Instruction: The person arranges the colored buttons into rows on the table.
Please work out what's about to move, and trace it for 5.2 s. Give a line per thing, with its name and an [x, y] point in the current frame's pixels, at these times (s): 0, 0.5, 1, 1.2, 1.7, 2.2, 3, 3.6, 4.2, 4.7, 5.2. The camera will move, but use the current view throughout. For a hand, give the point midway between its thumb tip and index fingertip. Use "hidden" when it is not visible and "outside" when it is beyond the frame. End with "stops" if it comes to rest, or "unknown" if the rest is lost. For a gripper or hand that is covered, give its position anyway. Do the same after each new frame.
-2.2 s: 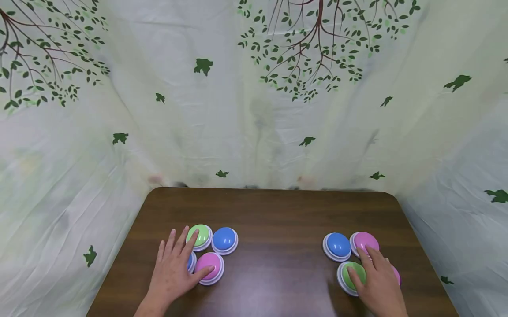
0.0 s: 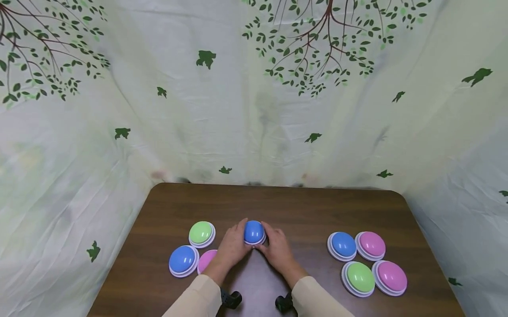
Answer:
blue round button: [343, 245] [343, 245] [343, 245] [344, 245] [343, 244] [331, 237] [286, 231] stops
pink round button: [371, 245] [371, 245] [371, 245] [371, 245] [371, 245] [371, 245] [371, 245] [371, 245] [371, 245] [373, 243] [352, 233]
left hand: [242, 231] [243, 233] [290, 234] [318, 239] [328, 241] [316, 236] [274, 232] [276, 234] [313, 231] [362, 242] [342, 234]
right hand: [251, 233] [253, 234] [324, 235] [339, 243] [338, 243] [326, 238] [283, 230] [284, 231] [345, 235] [370, 241] [348, 233]

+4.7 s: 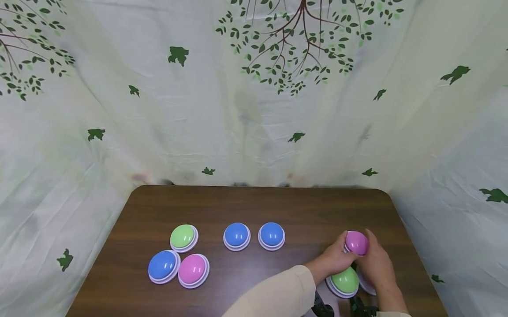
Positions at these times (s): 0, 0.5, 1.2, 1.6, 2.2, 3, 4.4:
pink round button: [356, 243] [335, 233] [305, 233] stops
pink round button: [373, 279] [373, 279] [373, 279] [373, 279] [373, 279] [375, 275] [344, 241]
left hand: [345, 242] [325, 235] [297, 236] [298, 238] [341, 258] [364, 270] [336, 251]
right hand: [354, 241] [332, 233] [303, 231] [304, 234] [356, 258] [372, 276] [345, 246]

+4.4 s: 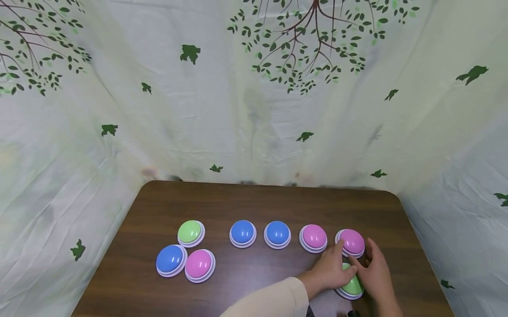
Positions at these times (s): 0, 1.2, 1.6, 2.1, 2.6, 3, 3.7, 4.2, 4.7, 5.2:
green round button: [349, 281] [337, 284] [292, 279] [236, 270] stops
pink round button: [199, 264] [199, 264] [199, 264] [199, 264] [199, 264] [199, 264] [196, 264] [201, 260] [260, 267] [277, 271]
left hand: [342, 252] [325, 278] [280, 276] [226, 270] [222, 269] [195, 269] [182, 270] [186, 267] [244, 268] [263, 273]
right hand: [352, 248] [333, 286] [290, 280] [234, 271] [231, 269] [208, 271] [192, 263] [198, 259] [257, 269] [273, 274]

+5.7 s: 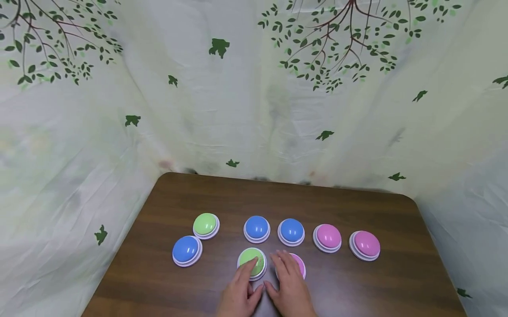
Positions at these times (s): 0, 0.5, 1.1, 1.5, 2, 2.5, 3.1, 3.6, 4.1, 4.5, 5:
blue round button: [187, 250] [187, 250] [187, 250] [189, 257] [199, 274] [232, 275] [294, 272] [335, 271] stops
left hand: [252, 272] [185, 265] [169, 250] [175, 260] [187, 277] [220, 277] [283, 272] [323, 268] [327, 270] [314, 265] [236, 230]
right hand: [260, 269] [198, 274] [187, 251] [188, 256] [197, 275] [232, 277] [293, 279] [332, 276] [337, 279] [323, 268] [253, 236]

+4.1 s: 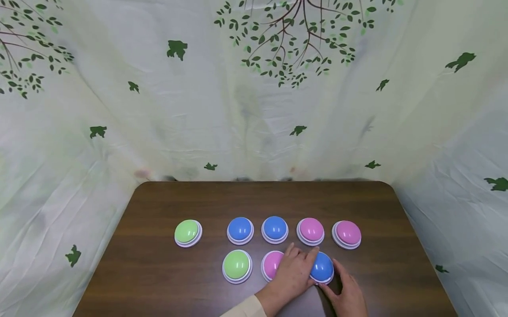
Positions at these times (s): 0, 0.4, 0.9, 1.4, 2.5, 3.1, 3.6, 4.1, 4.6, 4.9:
green round button: [187, 232] [187, 232] [187, 232] [187, 232] [186, 232] [188, 229] [202, 227] [227, 234] [264, 245] [295, 256]
left hand: [309, 264] [296, 261] [216, 234] [168, 228] [171, 235] [172, 231] [187, 231] [213, 236] [251, 247] [284, 256]
right hand: [320, 272] [304, 263] [232, 238] [195, 227] [186, 233] [188, 229] [201, 229] [228, 236] [264, 250] [296, 262]

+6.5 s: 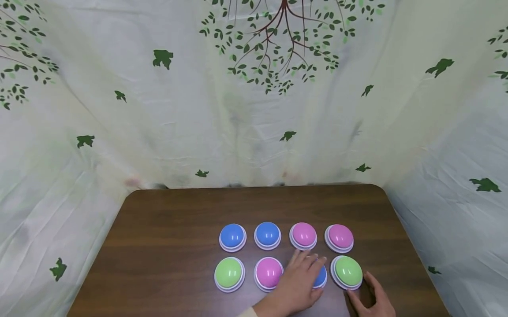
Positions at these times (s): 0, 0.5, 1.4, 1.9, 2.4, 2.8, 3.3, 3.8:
left hand: [316, 272] [214, 271] [217, 276] stops
right hand: [351, 283] [339, 277] [264, 281] [297, 280] [306, 279] stops

